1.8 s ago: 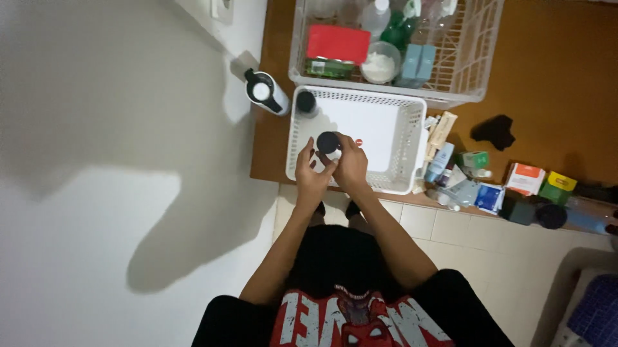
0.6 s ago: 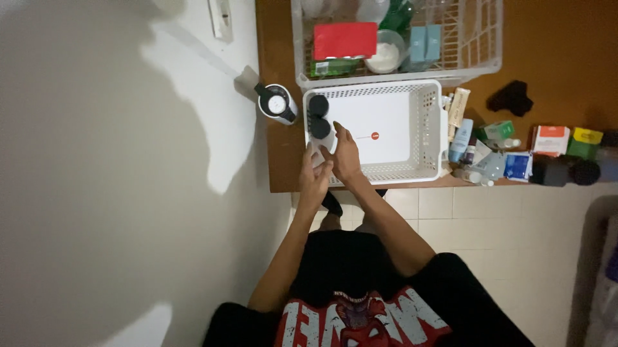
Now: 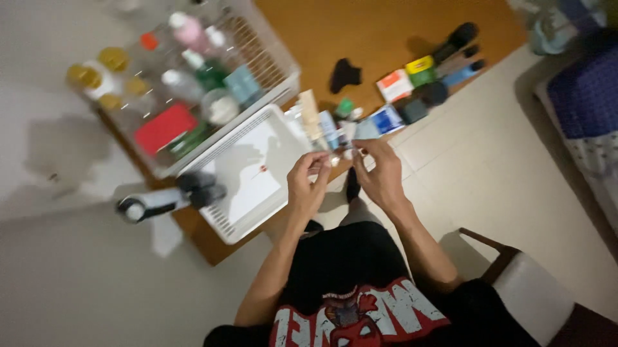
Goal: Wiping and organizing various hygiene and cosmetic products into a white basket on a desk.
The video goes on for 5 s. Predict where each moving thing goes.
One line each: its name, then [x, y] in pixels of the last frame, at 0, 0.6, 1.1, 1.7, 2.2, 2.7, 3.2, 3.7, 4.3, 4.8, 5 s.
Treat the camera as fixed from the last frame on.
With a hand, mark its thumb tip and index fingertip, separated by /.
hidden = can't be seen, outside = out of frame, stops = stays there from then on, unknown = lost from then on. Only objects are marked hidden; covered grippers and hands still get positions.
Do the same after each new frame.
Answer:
dark spray can with green label and black cap: [454, 42] [454, 42] [451, 71] [305, 113] [296, 129] [320, 149] [267, 194] [221, 205] [223, 197] [218, 211] [210, 197]
black cloth: [345, 75] [345, 75] [345, 75] [345, 75] [347, 88] [314, 122] [250, 181] [230, 233] [246, 205] [251, 209] [224, 200]
left hand: [328, 162]/[327, 152] [461, 67]/[459, 53] [459, 64]/[471, 37] [346, 90]/[317, 76] [307, 104]/[288, 99] [312, 130]/[309, 127] [215, 207]/[233, 192] [162, 229]/[194, 216] [162, 219]/[186, 201] [200, 223]/[168, 226] [186, 215]/[165, 209]
right hand: [353, 157]/[351, 143] [490, 51]/[511, 24] [479, 52]/[493, 32] [373, 81]/[372, 66] [349, 85]/[344, 77] [321, 129]/[313, 116] [231, 222]/[226, 199] [221, 271]/[194, 274] [229, 243]/[222, 231] [225, 216]/[223, 217] [216, 231]/[207, 217]

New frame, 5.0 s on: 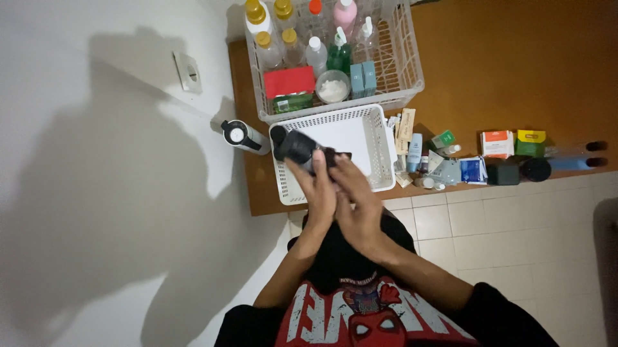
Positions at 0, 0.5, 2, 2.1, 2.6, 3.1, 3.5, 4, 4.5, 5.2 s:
dark spray can with green label and black cap: [309, 154] [332, 179] [317, 167] [316, 159] [342, 186] [347, 193] [316, 166] [330, 159] [347, 194] [353, 156]
black cloth: [336, 160] [335, 142] [348, 192] [365, 169] [333, 137] [341, 142] [341, 162] [361, 160] [341, 148] [366, 189]
left hand: [316, 155]/[295, 142] [319, 162]/[333, 149] [323, 177]/[292, 155] [310, 164]/[294, 143] [331, 156]/[347, 157] [343, 159]/[346, 150] [304, 150]/[293, 144] [308, 149]/[307, 130] [350, 157]/[364, 157] [330, 132]/[360, 119]
right hand: [342, 180]/[344, 164] [329, 184]/[329, 153] [352, 178]/[347, 175] [370, 169]/[365, 164] [357, 141]/[354, 127] [344, 135]/[342, 126] [350, 182]/[346, 161] [376, 175]/[381, 154] [367, 153]/[365, 142] [362, 186]/[371, 155]

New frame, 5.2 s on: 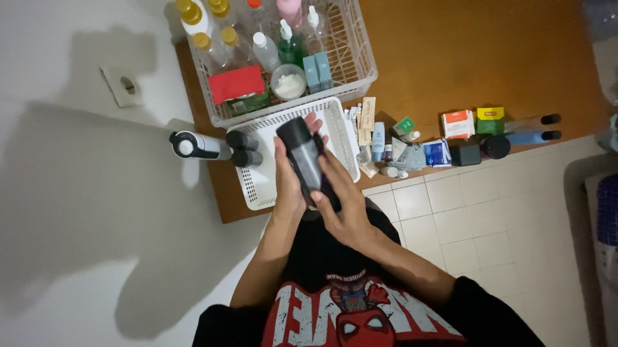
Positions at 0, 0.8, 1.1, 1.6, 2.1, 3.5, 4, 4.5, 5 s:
dark spray can with green label and black cap: [305, 159] [369, 151] [392, 160] [366, 137] [303, 161] [256, 182] [264, 184] stops
black cloth: [328, 188] [389, 137] [414, 137] [407, 92] [415, 99] stops
clear glass perfume bottle with black cap: [532, 123] [532, 123] [532, 123] [532, 123] [532, 123] [532, 123] [532, 123] [532, 123] [545, 137]
left hand: [277, 138]/[308, 120] [380, 148]/[370, 131] [416, 164]/[405, 141] [395, 134]/[373, 112] [313, 164]/[286, 147] [247, 191]/[234, 182] [280, 188]/[278, 177] [488, 167]/[493, 155] [535, 141]/[543, 128]
right hand: [315, 190]/[318, 158] [411, 137]/[415, 117] [431, 101]/[420, 102] [411, 91]/[420, 74] [315, 173]/[304, 147] [252, 192]/[254, 170] [312, 188]/[314, 173] [533, 169]/[545, 162] [559, 141]/[582, 125]

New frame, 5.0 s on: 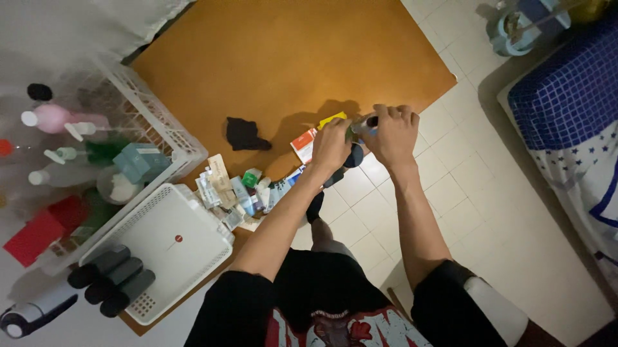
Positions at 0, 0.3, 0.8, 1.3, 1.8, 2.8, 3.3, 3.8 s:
black cloth: [245, 135] [245, 135] [245, 135] [238, 137] [182, 226] [131, 298] [124, 326] [143, 309]
clear glass perfume bottle with black cap: [363, 124] [362, 126] [330, 116] [169, 214] [150, 256] outside [61, 346] outside
left hand: [347, 138]/[350, 121] [347, 137]/[351, 122] [325, 130]/[317, 102] [161, 215]/[151, 208] [97, 277]/[128, 250] outside outside outside
right hand: [365, 133]/[376, 108] [364, 131]/[373, 109] [316, 127]/[325, 94] [219, 160]/[209, 137] [137, 280]/[131, 277] outside outside outside

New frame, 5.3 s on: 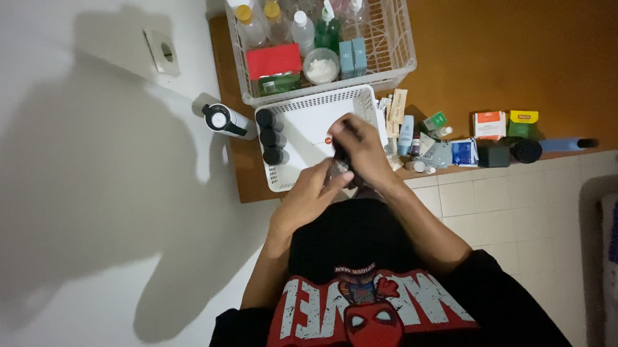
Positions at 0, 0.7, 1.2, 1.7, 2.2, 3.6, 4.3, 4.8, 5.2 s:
black cloth: [345, 149] [321, 173] [324, 166] [342, 164] [362, 142] [442, 96] stops
clear glass perfume bottle with black cap: [339, 171] [321, 148] [322, 149] [334, 172] [352, 191] [377, 143] [303, 171] [290, 174] [284, 177]
left hand: [348, 173]/[339, 173] [303, 138]/[328, 141] [308, 140]/[328, 143] [332, 142]/[349, 138] [372, 162]/[381, 161] [375, 122]/[389, 110] [247, 189]/[247, 179] [264, 191]/[258, 178] [270, 190]/[267, 177]
right hand: [328, 138]/[329, 139] [322, 182]/[310, 158] [329, 194]/[317, 182] [372, 169]/[362, 141] [394, 127]/[382, 121] [416, 125]/[417, 119] [288, 187]/[294, 167] [280, 184]/[283, 171] [281, 183]/[282, 170]

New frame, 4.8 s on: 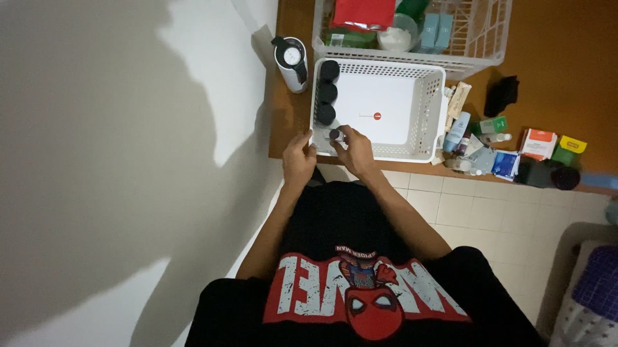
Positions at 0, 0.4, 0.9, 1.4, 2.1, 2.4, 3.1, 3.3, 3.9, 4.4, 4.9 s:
black cloth: [501, 95] [501, 95] [501, 95] [501, 95] [501, 95] [501, 95] [501, 95] [501, 95] [506, 119] [489, 144] [448, 132]
clear glass perfume bottle with black cap: [335, 137] [328, 138] [326, 137] [328, 148] stops
blue bottle with black cap: [599, 181] [599, 181] [599, 181] [599, 181] [599, 181] [599, 181] outside outside [481, 137] [474, 140] [448, 180]
left hand: [313, 145]/[310, 129] [321, 145]/[320, 130] [320, 147]/[316, 130] [320, 146]/[316, 129] [557, 199]/[560, 193] outside outside outside [551, 128]/[534, 124] [522, 118]/[522, 127] [510, 169]/[492, 172]
right hand: [332, 143]/[338, 129] [330, 142]/[335, 128] [330, 140]/[336, 131] [341, 144]/[351, 127] [573, 215]/[585, 208] outside outside outside [545, 117]/[564, 100] [574, 137]/[575, 116] [509, 134]/[504, 127]

